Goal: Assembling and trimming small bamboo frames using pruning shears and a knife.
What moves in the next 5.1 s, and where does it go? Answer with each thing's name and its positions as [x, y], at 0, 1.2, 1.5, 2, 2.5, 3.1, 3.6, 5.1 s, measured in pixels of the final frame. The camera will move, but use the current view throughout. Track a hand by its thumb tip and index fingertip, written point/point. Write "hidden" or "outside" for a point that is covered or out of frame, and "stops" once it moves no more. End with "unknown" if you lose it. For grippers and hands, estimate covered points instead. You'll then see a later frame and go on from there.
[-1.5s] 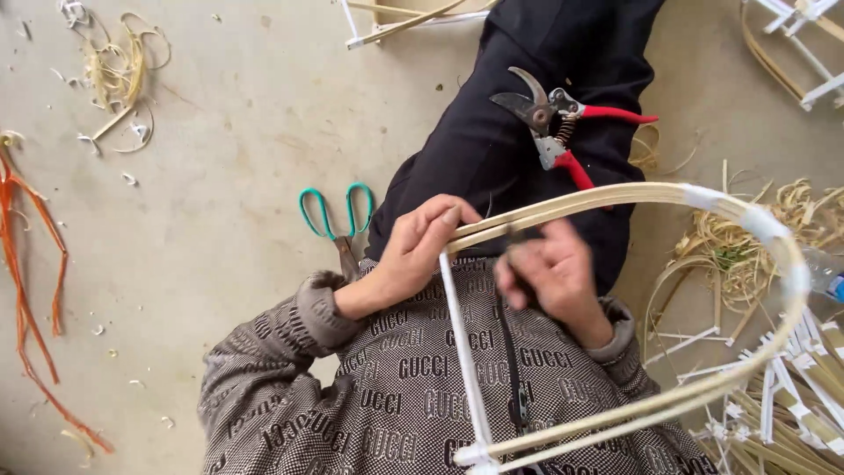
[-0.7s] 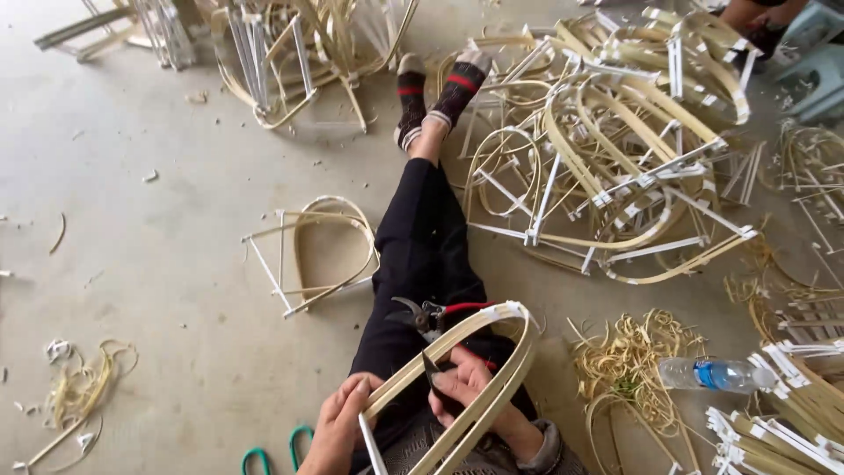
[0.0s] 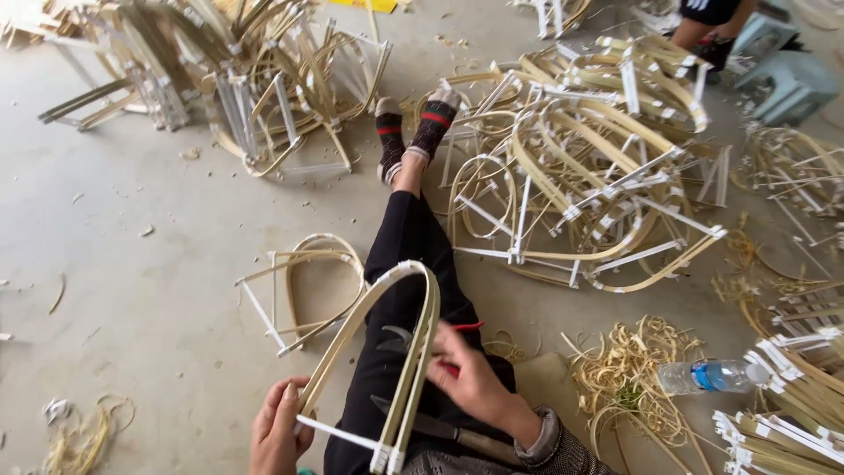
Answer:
U-shaped bamboo frame with white crossbar: [376, 369] [404, 334] [401, 353] [404, 313] [409, 332] [415, 323] [463, 301] [481, 246]
left hand: [289, 387]/[307, 382] [355, 400]/[360, 394] [359, 406]/[363, 401] [367, 333]/[370, 313] [430, 338]/[436, 316] [406, 328]/[417, 309] [419, 375]/[401, 313] [313, 312]/[306, 290]
right hand: [425, 367]/[427, 317] [425, 360]/[413, 362] [431, 362]/[420, 364] [434, 399]/[429, 371] [396, 470]/[385, 443] [414, 445]/[406, 424] [484, 331]/[484, 306] [555, 257]/[537, 254]

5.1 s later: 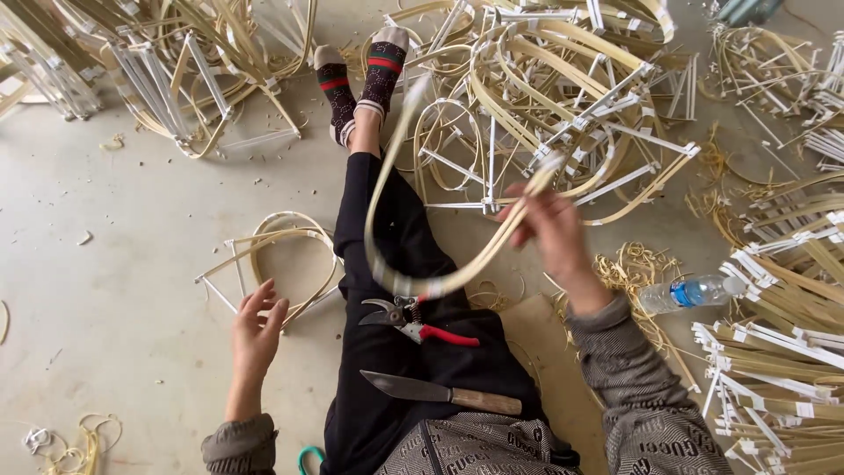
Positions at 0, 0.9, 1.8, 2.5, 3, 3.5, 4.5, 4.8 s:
red-handled pruning shears: [413, 322] [413, 322] [413, 322] [413, 322] [404, 312] [424, 298] [413, 310] [421, 309]
U-shaped bamboo frame with white crossbar: [261, 268] [190, 261] [422, 281] [362, 329] [308, 415] [350, 442] [386, 426] [373, 438]
left hand: [285, 303]/[271, 281] [201, 308]/[180, 285] [365, 329]/[354, 292] [301, 284]/[283, 258] [327, 312]/[329, 283] [365, 331]/[377, 314] [381, 345]/[389, 325] [383, 338]/[394, 320]
right hand: [528, 195]/[509, 195] [442, 268]/[427, 261] [459, 255]/[447, 269] [420, 392]/[403, 353] [432, 323]/[409, 280] [428, 309]/[423, 279] [435, 316]/[406, 286] [447, 323]/[411, 290]

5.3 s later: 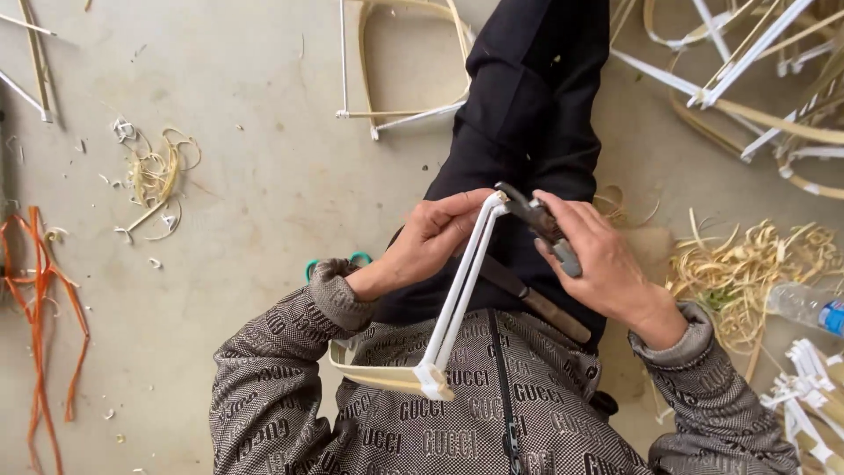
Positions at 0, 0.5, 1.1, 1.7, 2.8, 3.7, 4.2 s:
red-handled pruning shears: [542, 223] [542, 251] [572, 196] [535, 196] [556, 231] [570, 194] [510, 200]
U-shaped bamboo frame with white crossbar: [429, 317] [427, 342] [429, 286] [458, 275] [454, 354] [434, 242] [450, 162]
left hand: [478, 214]/[499, 190] [489, 244]/[512, 227] [442, 194]/[464, 170] [465, 230]/[492, 194] [503, 232]/[527, 220] [407, 147]/[423, 121] [413, 176]/[403, 109]
right hand: [539, 243]/[542, 187] [536, 276]/[535, 207] [543, 207]/[552, 198] [493, 210]/[495, 178] [556, 234]/[565, 201] [541, 220]/[582, 157] [563, 193]/[556, 156]

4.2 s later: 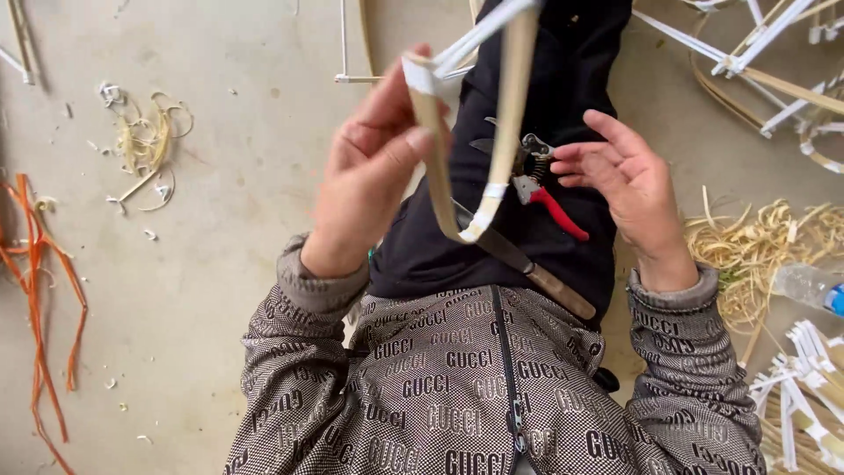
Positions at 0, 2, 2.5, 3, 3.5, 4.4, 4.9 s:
red-handled pruning shears: [534, 174] [534, 174] [520, 174] [534, 178] [749, 236] [553, 243] [557, 251]
U-shaped bamboo frame with white crossbar: [389, 33] [389, 33] outside [360, 241] [430, 342] [450, 318] [455, 326]
left hand: [428, 134]/[419, 52] [375, 72]/[355, 77] outside [409, 121]/[422, 78] [491, 222]/[513, 202] [495, 224]/[515, 198] [503, 230]/[524, 208]
right hand: [591, 157]/[586, 115] outside [525, 201]/[542, 153] [536, 200]/[553, 156] [637, 208]/[668, 180] [552, 266]/[555, 199] [551, 273]/[557, 207]

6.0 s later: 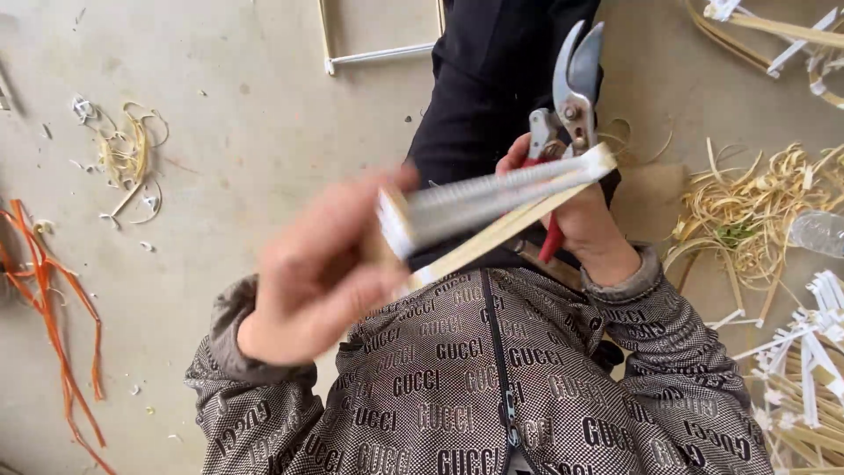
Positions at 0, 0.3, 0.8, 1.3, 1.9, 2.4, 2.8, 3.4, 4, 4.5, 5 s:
red-handled pruning shears: [567, 132] [529, 168] [696, 190] [578, 131] [504, 146] [504, 146] [504, 146] [519, 146] [594, 181] [583, 217] [553, 211]
U-shaped bamboo frame with white crossbar: [475, 218] [455, 326] [438, 326] [378, 182] [505, 125] [607, 51] hidden hidden hidden hidden hidden
U-shaped bamboo frame with white crossbar: [381, 26] [381, 26] [381, 26] [381, 26] [381, 26] [381, 26] [381, 26] [302, 105] [487, 145] [392, 241] [445, 351]
left hand: [394, 242]/[396, 152] [502, 248]/[530, 199] [485, 209]/[515, 189] [387, 102]/[400, 69] [420, 192]/[388, 102] [350, 67]/[322, 10] [341, 68]/[324, 26] [200, 81]/[217, 92] [391, 71]/[391, 18] [460, 158]/[485, 143] [484, 220]/[505, 194]
right hand: [524, 177]/[512, 154] [497, 203]/[485, 176] [614, 182]/[647, 134] [537, 169]/[588, 92] [543, 147]/[529, 124] [669, 89]/[650, 61] [671, 105]/[669, 70] [524, 175]/[542, 114] [555, 217]/[546, 168] [555, 219]/[568, 182] [626, 198]/[620, 173]

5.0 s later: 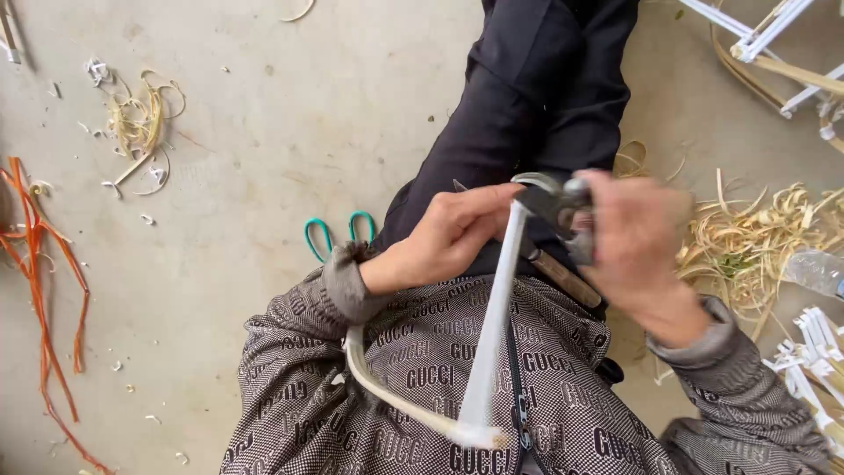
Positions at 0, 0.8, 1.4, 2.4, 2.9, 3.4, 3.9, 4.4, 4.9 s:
red-handled pruning shears: [567, 211] [551, 216] [555, 193] [598, 190] [752, 193] [566, 210] [555, 226] [594, 166] [665, 220]
U-shaped bamboo frame with white crossbar: [448, 343] [447, 325] [444, 332] [451, 327] [453, 320] [454, 330] [437, 338] [419, 271] [430, 155]
left hand: [501, 213]/[524, 189] [491, 202]/[513, 171] [483, 200]/[506, 174] [507, 197]/[529, 173] [499, 197]/[522, 173] [496, 198]/[520, 165] [496, 215]/[520, 189] [460, 154]/[482, 130] [407, 50]/[429, 55]
right hand: [636, 205]/[633, 180] [552, 241]/[558, 173] [546, 198]/[558, 180] [564, 209]/[588, 165] [632, 181]/[667, 144] [569, 228]/[578, 160] [547, 237]/[555, 178] [580, 173]/[600, 166] [644, 226]/[693, 198]

